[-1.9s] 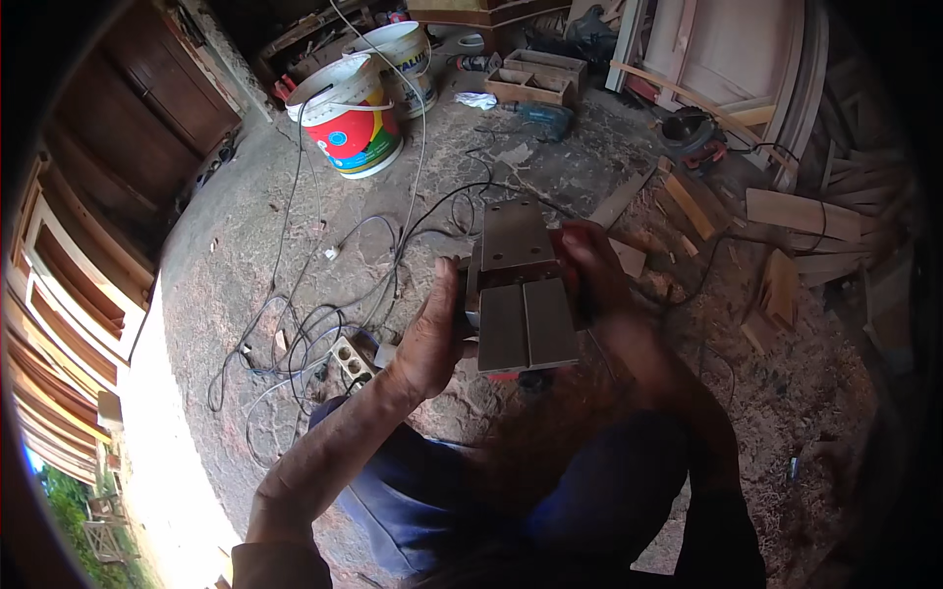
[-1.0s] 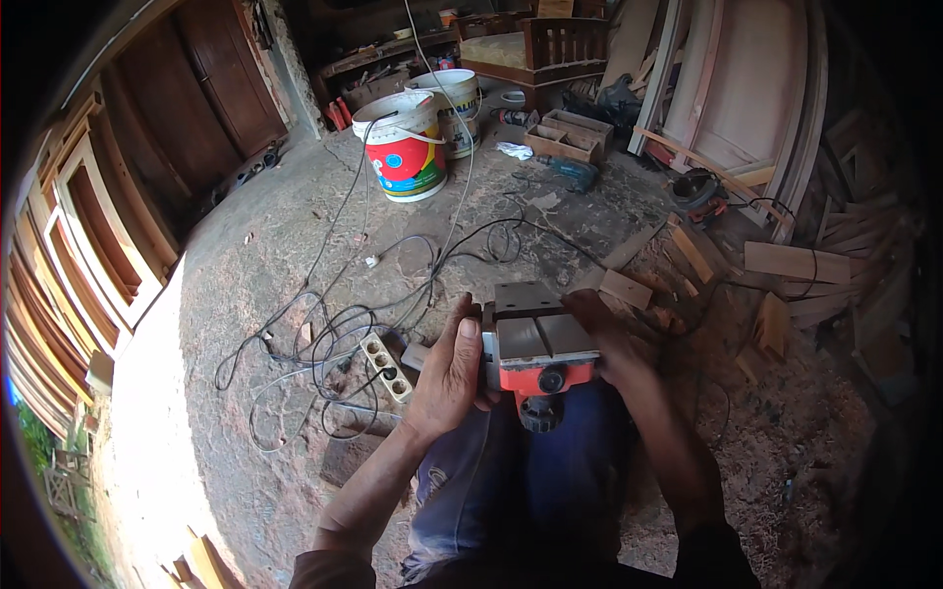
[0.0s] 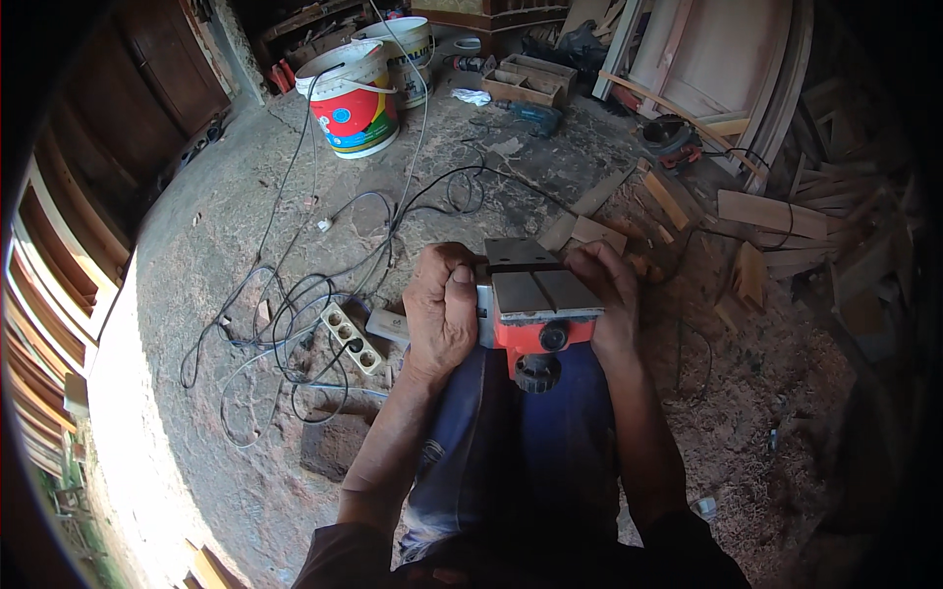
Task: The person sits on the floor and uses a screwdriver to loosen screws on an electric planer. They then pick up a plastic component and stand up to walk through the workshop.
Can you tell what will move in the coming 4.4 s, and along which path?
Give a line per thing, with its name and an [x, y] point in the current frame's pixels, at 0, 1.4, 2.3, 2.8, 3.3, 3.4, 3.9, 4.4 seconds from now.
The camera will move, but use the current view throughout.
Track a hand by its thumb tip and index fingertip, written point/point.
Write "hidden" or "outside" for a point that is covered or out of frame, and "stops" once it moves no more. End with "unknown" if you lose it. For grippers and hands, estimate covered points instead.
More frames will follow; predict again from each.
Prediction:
left hand: [461, 268]/[472, 269] [459, 274]/[468, 272] [455, 275]/[466, 269] [458, 262]/[467, 248] [475, 267]/[475, 241] stops

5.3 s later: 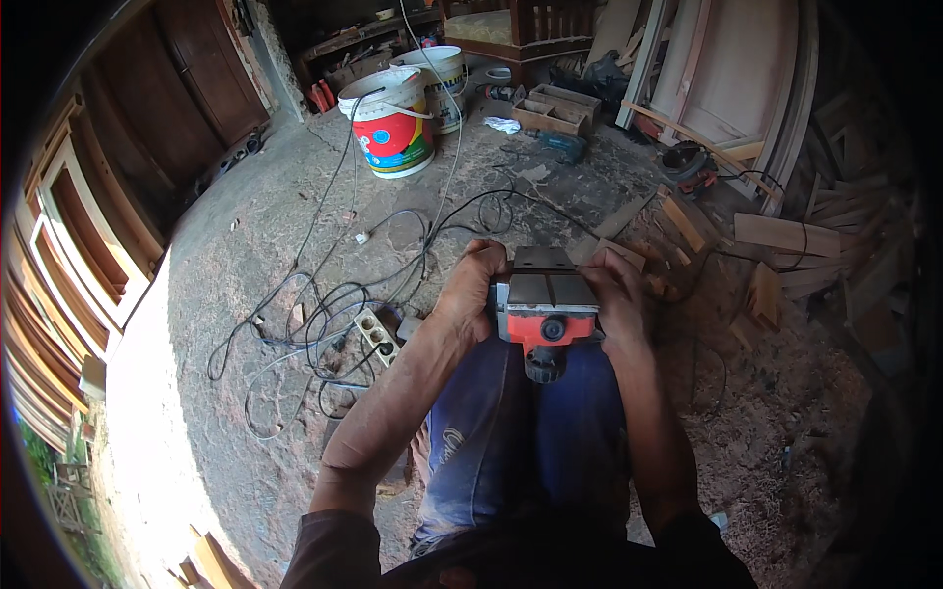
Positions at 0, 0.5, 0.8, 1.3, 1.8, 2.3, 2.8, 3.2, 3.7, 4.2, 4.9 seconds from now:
red electric planer: [545, 300] [545, 299] [545, 299] [544, 300] [543, 299] [545, 300] [546, 306] [541, 316] stops
left hand: [507, 264]/[509, 247] [506, 261]/[506, 247] [506, 262]/[501, 251] [506, 257]/[510, 249] [506, 259]/[509, 249] [506, 261]/[508, 252] [488, 282]/[491, 264] [487, 300]/[485, 277] [490, 301]/[490, 283] [486, 304]/[490, 286] [488, 309]/[491, 292]
right hand: [586, 267]/[584, 277] [585, 265]/[582, 275] [584, 267]/[583, 276] [584, 265]/[584, 278] [583, 265]/[582, 276] [584, 265]/[584, 277] [589, 286]/[584, 292] [555, 302]/[558, 297] [548, 306]/[550, 301] [543, 306]/[550, 301] [524, 304]/[531, 303]

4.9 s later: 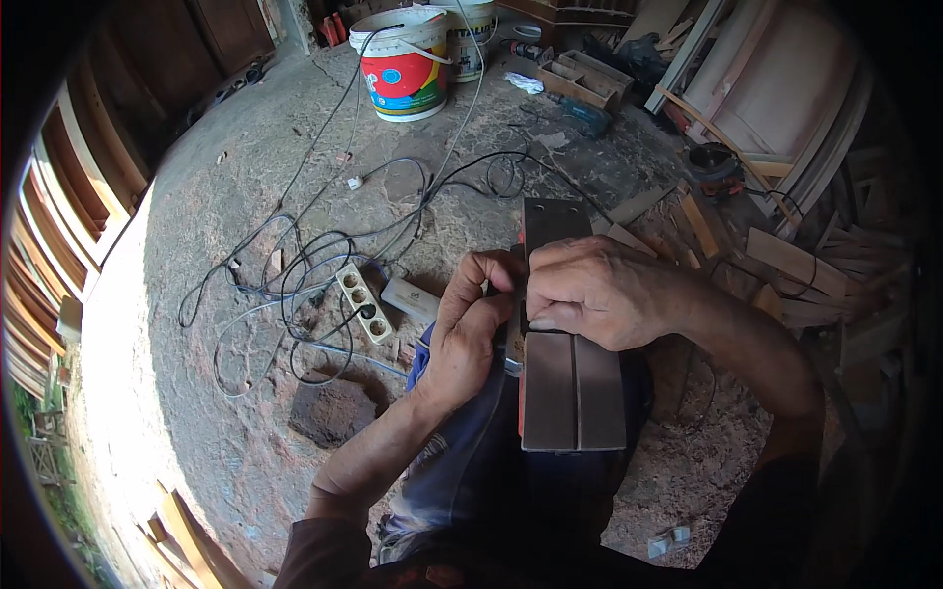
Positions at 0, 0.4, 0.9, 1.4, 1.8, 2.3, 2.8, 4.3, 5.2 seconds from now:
metal T-handle socket wrench: hidden hidden hidden [715, 204] [628, 138] [586, 132] [580, 133] [664, 160] [667, 160]
right hand: [550, 312]/[558, 311] [637, 195]/[627, 205] [620, 290]/[617, 296] [725, 185]/[720, 169] [652, 34]/outside [570, 62]/[552, 14] [611, 57]/[553, 26] [677, 76]/[656, 42] [697, 85]/[668, 37]

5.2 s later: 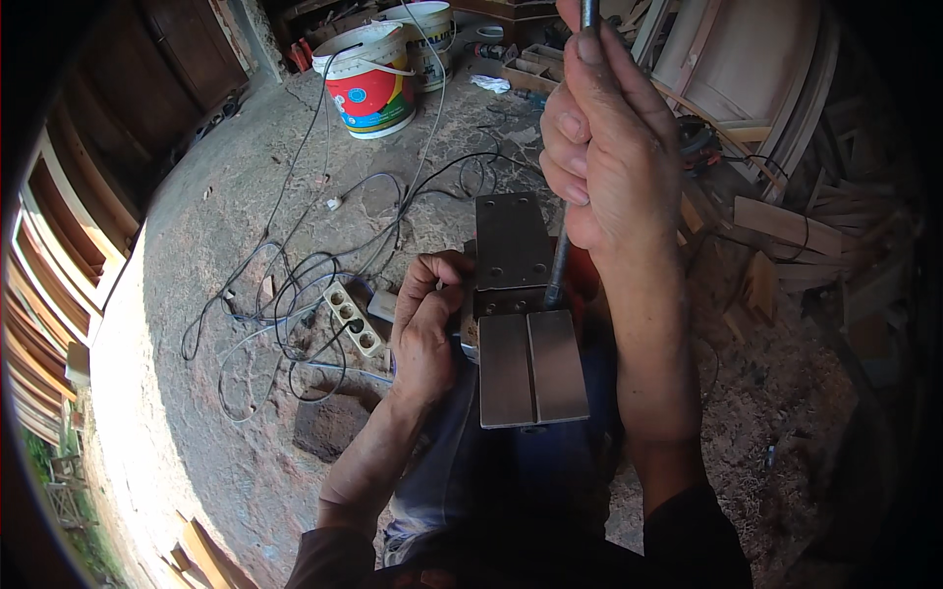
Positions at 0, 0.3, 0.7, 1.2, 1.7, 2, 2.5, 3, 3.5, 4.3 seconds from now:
red electric planer: [523, 311] [523, 308] [524, 299] [532, 291] [534, 288] [534, 289] [522, 295] [531, 290] stops
metal T-handle socket wrench: [579, 130] [638, 137] hidden hidden hidden hidden hidden hidden hidden hidden
left hand: [451, 295]/[458, 284] [453, 294]/[457, 279] [464, 272]/[473, 257] [475, 243]/[474, 241] [475, 239]/[471, 235] [469, 244]/[469, 239] stops
right hand: [587, 44]/[560, 5] [658, 42]/[632, 13] [659, 280]/[661, 269] [647, 344]/[657, 332] [602, 253]/[589, 252] [584, 254]/[573, 253] [619, 318]/[520, 290] [588, 247]/[577, 249] [579, 253]/[572, 258] [576, 253]/[573, 258]

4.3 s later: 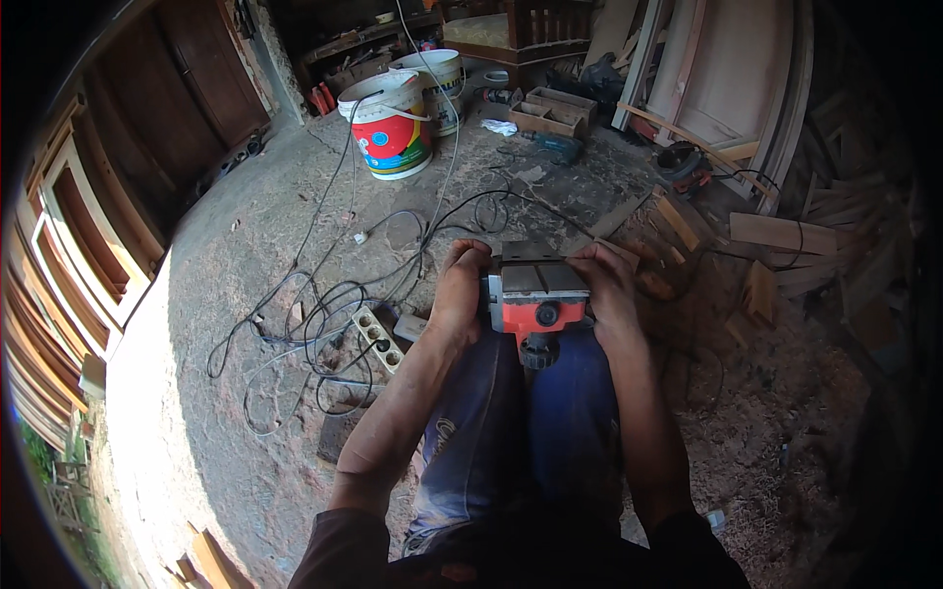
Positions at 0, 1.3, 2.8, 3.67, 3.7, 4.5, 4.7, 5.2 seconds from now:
red electric planer: [539, 290] [538, 290] [533, 291] [534, 290] [535, 290] [536, 290] [535, 294] [524, 311]
left hand: [483, 256]/[487, 248] [487, 260]/[490, 250] [486, 258]/[489, 249] [487, 261]/[490, 250] [487, 261]/[489, 250] [487, 261]/[490, 250] [483, 266]/[487, 254] [477, 313]/[476, 282]
right hand: [573, 260]/[571, 264] [575, 260]/[572, 268] [569, 261]/[568, 267] [570, 261]/[569, 265] [570, 261]/[569, 264] [572, 262]/[570, 266] [571, 268]/[569, 270] [576, 304]/[571, 305]

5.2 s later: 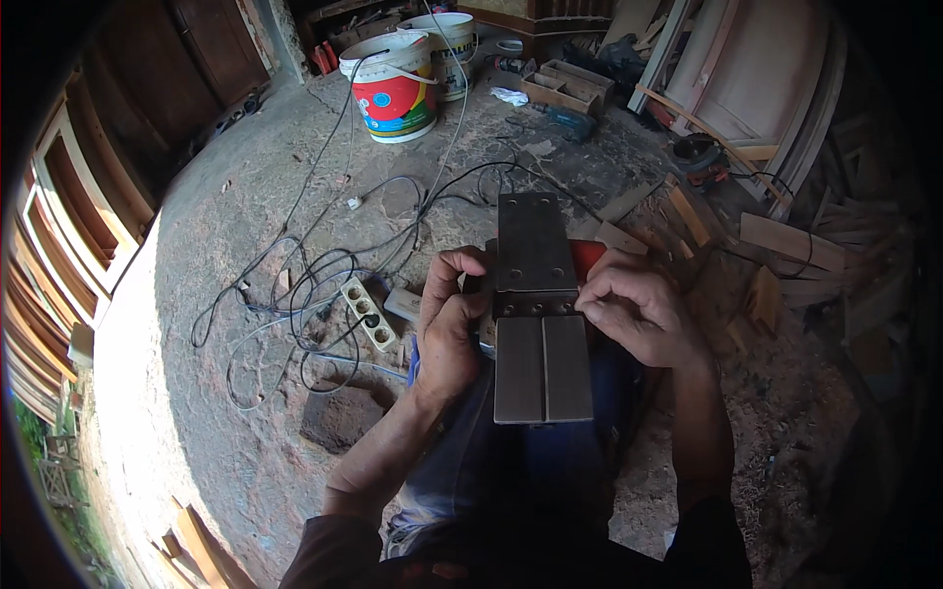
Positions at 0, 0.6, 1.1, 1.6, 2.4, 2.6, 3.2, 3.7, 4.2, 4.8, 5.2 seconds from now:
red electric planer: [536, 308] [543, 317] [546, 321] [546, 314] [548, 323] [547, 323] [546, 309] stops
right hand: [595, 306]/[590, 307] [558, 304]/[558, 301] [527, 300]/[529, 300] [580, 302]/[580, 300] [531, 305]/[523, 304] [531, 304]/[523, 304] [587, 300]/[584, 293] [588, 300]/[582, 297] [586, 297]/[578, 289] [574, 289]/[568, 289] [590, 254]/[579, 253]

